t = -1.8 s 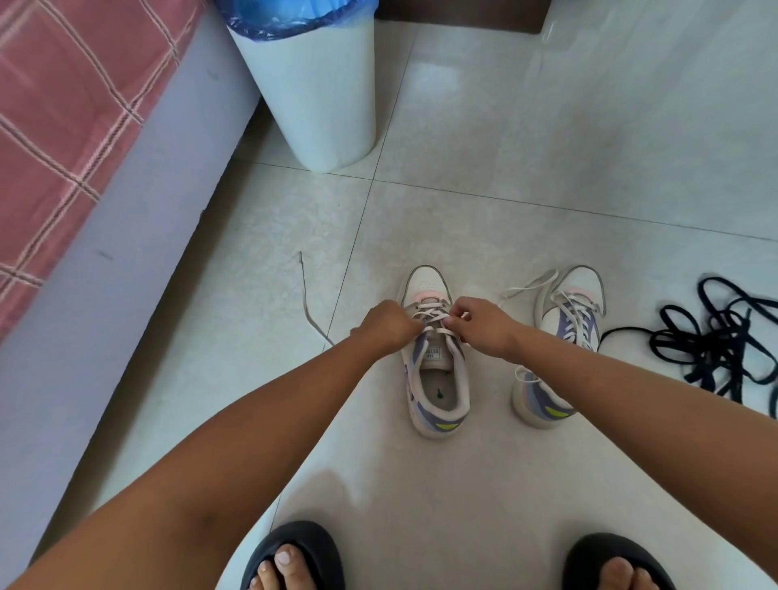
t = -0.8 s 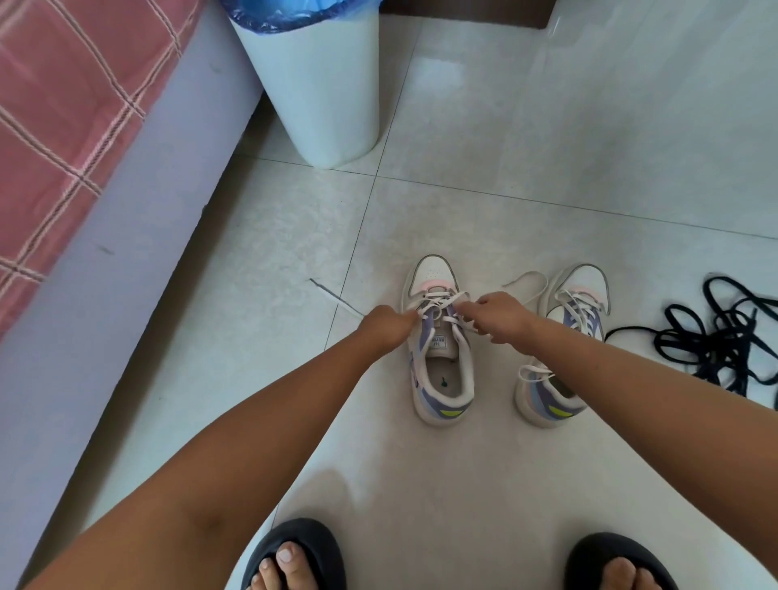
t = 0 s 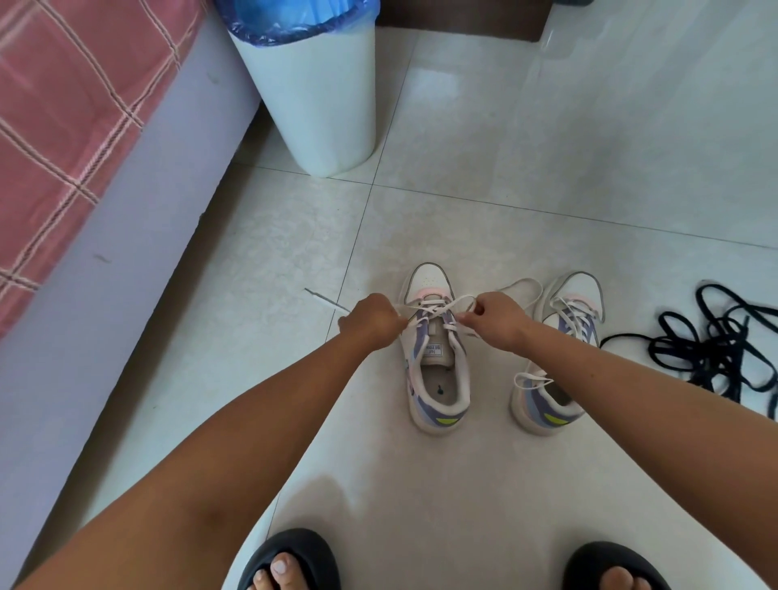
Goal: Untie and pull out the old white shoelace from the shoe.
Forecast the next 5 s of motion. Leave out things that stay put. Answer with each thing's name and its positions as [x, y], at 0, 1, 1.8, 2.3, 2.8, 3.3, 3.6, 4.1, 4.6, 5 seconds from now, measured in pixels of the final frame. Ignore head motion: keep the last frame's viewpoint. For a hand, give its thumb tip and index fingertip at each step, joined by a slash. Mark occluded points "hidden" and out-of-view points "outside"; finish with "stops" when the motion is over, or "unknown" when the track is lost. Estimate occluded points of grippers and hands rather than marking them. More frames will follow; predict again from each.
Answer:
white and purple sneaker: [435, 350] [435, 350] [435, 350] [480, 298] [484, 292] [413, 346] [411, 366] stops
white shoelace: [434, 309] [443, 295] [449, 277] [483, 270] [491, 260] [431, 300] [413, 323] [406, 318] [418, 322] [422, 329]
left hand: [404, 316]/[395, 323] [366, 261]/[363, 266] [348, 228]/[332, 227] [353, 265]/[341, 273] [470, 299]/[449, 287] [395, 352]/[381, 351] [393, 401]/[367, 392] [437, 185]/[443, 195] [416, 330]/[403, 312] [422, 311]/[417, 322]
right hand: [457, 314]/[479, 326] [517, 257]/[523, 271] [548, 207]/[551, 245] [571, 183]/[595, 200] [527, 219]/[518, 246] [538, 230]/[560, 251] [463, 232]/[467, 261] [354, 275]/[353, 286] [439, 324]/[431, 306] [434, 335]/[449, 336]

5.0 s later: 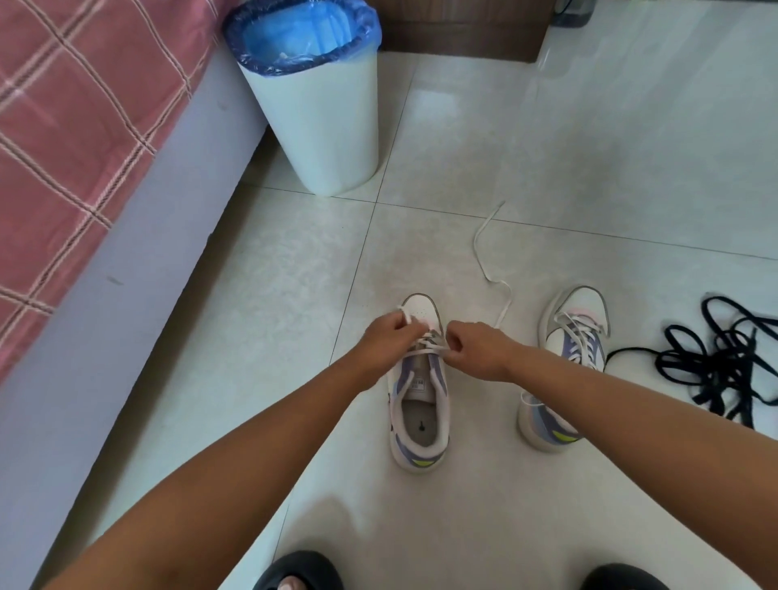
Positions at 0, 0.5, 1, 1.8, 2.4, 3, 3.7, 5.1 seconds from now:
white and purple sneaker: [418, 384] [419, 388] [422, 390] [420, 396] [422, 391] [423, 394] [424, 397] [430, 398]
white shoelace: [427, 346] [423, 348] [427, 343] [484, 314] [425, 344] [418, 347] [402, 350] [417, 343]
left hand: [427, 328]/[422, 339] [348, 397]/[339, 402] [421, 343]/[411, 332] [417, 347]/[419, 345] [416, 344]/[406, 352] [403, 346]/[399, 360] [358, 335]/[351, 315] [407, 349]/[406, 374]
right hand: [439, 351]/[455, 352] [466, 359]/[471, 366] [427, 357]/[436, 339] [417, 371]/[434, 346] [421, 365]/[435, 352] [432, 376]/[439, 359] [430, 374]/[442, 363] [437, 378]/[447, 363]

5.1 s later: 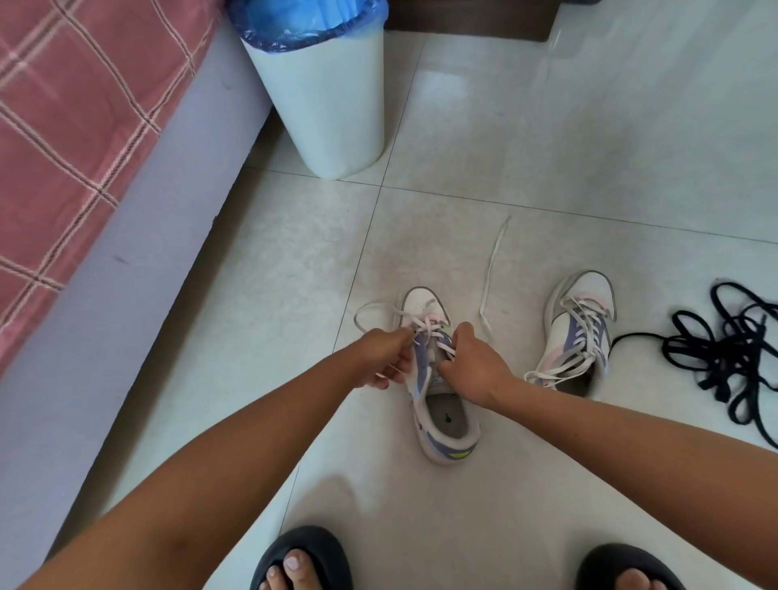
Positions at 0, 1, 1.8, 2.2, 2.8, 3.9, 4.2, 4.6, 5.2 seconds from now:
white and purple sneaker: [434, 380] [434, 379] [438, 378] [435, 377] [432, 368] [436, 370] [436, 370] [440, 373] [371, 365]
white shoelace: [422, 326] [410, 321] [418, 325] [407, 314] [414, 311] [437, 318] [438, 321] [452, 323] [376, 319]
left hand: [412, 332]/[411, 356] [289, 309]/[287, 297] [434, 386]/[409, 369] [430, 376]/[410, 371] [415, 369]/[400, 359] [406, 377]/[396, 361] [407, 376]/[396, 360] [412, 376]/[402, 365] [347, 365]/[339, 366]
right hand: [442, 360]/[451, 346] [444, 356]/[453, 345] [443, 331]/[442, 330] [437, 332]/[430, 317] [451, 328]/[444, 308] [463, 294]/[478, 288] [465, 313]/[475, 329] [492, 275]/[515, 274] [567, 243]/[576, 247]

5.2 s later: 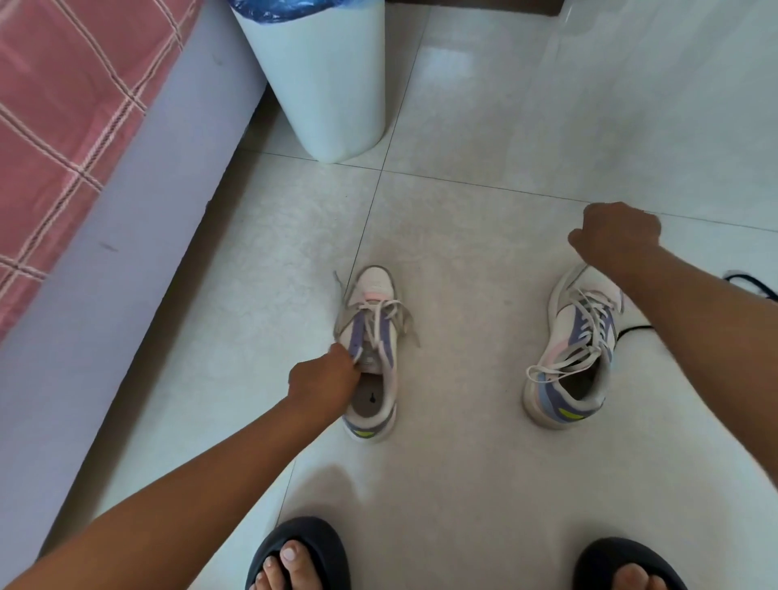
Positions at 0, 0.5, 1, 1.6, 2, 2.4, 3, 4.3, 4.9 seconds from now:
white and purple sneaker: [370, 356] [387, 359] [389, 360] [387, 359] [378, 361] [385, 365] [384, 370] [393, 368] [431, 369]
white shoelace: [376, 309] [394, 309] [396, 310] [392, 309] [394, 309] [394, 314] [394, 319] [418, 318] [402, 303]
left hand: [346, 356]/[337, 357] [371, 362]/[354, 360] [373, 362]/[357, 361] [369, 363]/[355, 361] [354, 361]/[341, 359] [378, 375]/[354, 378] [398, 287]/[398, 295] [385, 320]/[386, 304] [324, 211]/[316, 205]
right hand: [575, 232]/[584, 236] [408, 312]/[396, 294] [414, 255]/[421, 272] [417, 204]/[432, 222] [507, 179]/[514, 188] [464, 256]/[466, 264] [405, 348]/[408, 326] [392, 381]/[411, 356] [453, 371]/[462, 362]

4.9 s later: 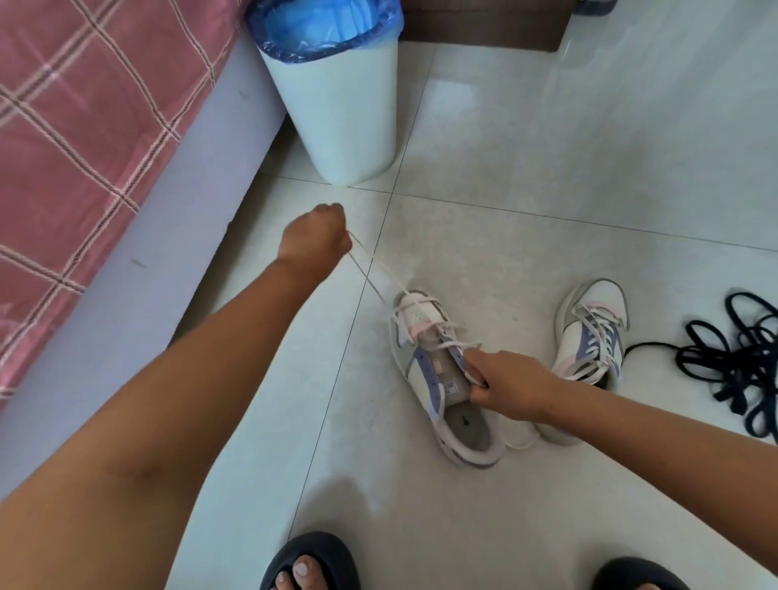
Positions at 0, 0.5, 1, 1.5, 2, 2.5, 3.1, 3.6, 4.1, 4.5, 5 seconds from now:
white and purple sneaker: [442, 382] [472, 418] [471, 421] [457, 395] [450, 401] [482, 401] [461, 369] stops
white shoelace: [413, 319] [426, 354] [448, 345] [404, 313] [333, 256] [289, 205] [423, 203] [492, 175] [501, 166] [524, 176] [402, 166]
white trash bin with blue liner: [334, 85] [334, 85] [334, 85] [334, 85] [334, 85] [334, 85] [334, 85] [334, 85] [337, 74] [363, 116] [395, 139]
left hand: [340, 231]/[332, 226] [355, 300]/[361, 269] [400, 360]/[409, 355] [359, 270]/[355, 271] [278, 199]/[291, 203] [228, 168]/[234, 163] [430, 151]/[446, 170] [393, 194]/[400, 208] [322, 56]/[315, 73] [350, 164]/[329, 143] [360, 193]/[344, 157]
right hand: [463, 384]/[472, 375] [491, 416]/[500, 405] [489, 414]/[497, 403] [483, 398]/[495, 389] [474, 401]/[488, 390] [515, 394]/[531, 387] [400, 256]/[417, 215] [504, 116]/[508, 156] [486, 126]/[477, 146] [500, 158]/[505, 162] [405, 168]/[411, 166]

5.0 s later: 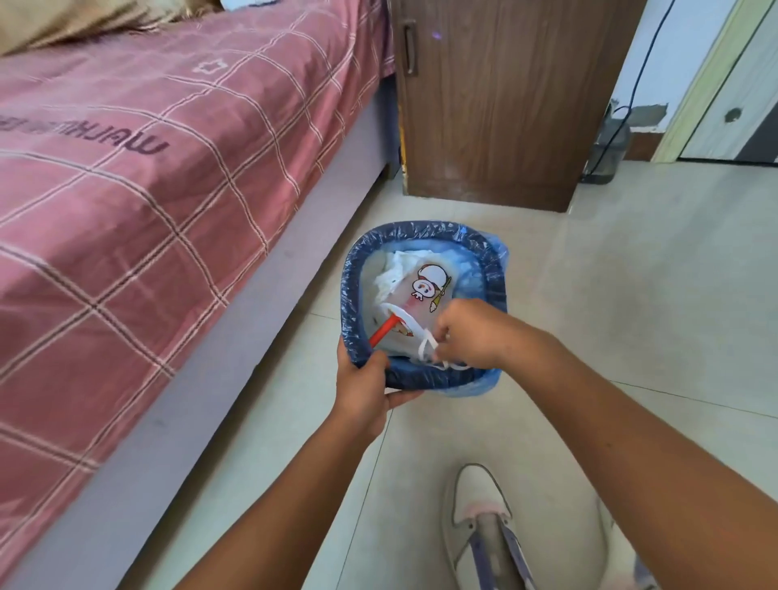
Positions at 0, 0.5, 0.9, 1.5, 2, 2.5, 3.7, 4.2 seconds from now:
white and purple sneaker: [486, 541] [486, 541] [486, 541] [480, 544] [441, 491] stops
white and purple sneaker: [620, 557] [620, 557] [620, 557] [649, 585] [548, 562] stops
white shoelace: [668, 573] [668, 573] [668, 573] [668, 573] [569, 581] [576, 560] [600, 566] [577, 564]
white trash bin with blue liner: [423, 309] [403, 257] [392, 262] [403, 271] stops
left hand: [386, 361]/[373, 325] [378, 278]/[378, 280] [362, 252]/[364, 267] outside outside/[535, 553] [550, 576]/[525, 543] [596, 266]/[620, 287] [534, 577]/[508, 548]
right hand: [433, 347]/[439, 348] [490, 415]/[489, 423] [525, 551]/[513, 507] outside outside/[549, 548] [560, 535]/[557, 550] [542, 573]/[543, 557] [539, 564]/[543, 556]

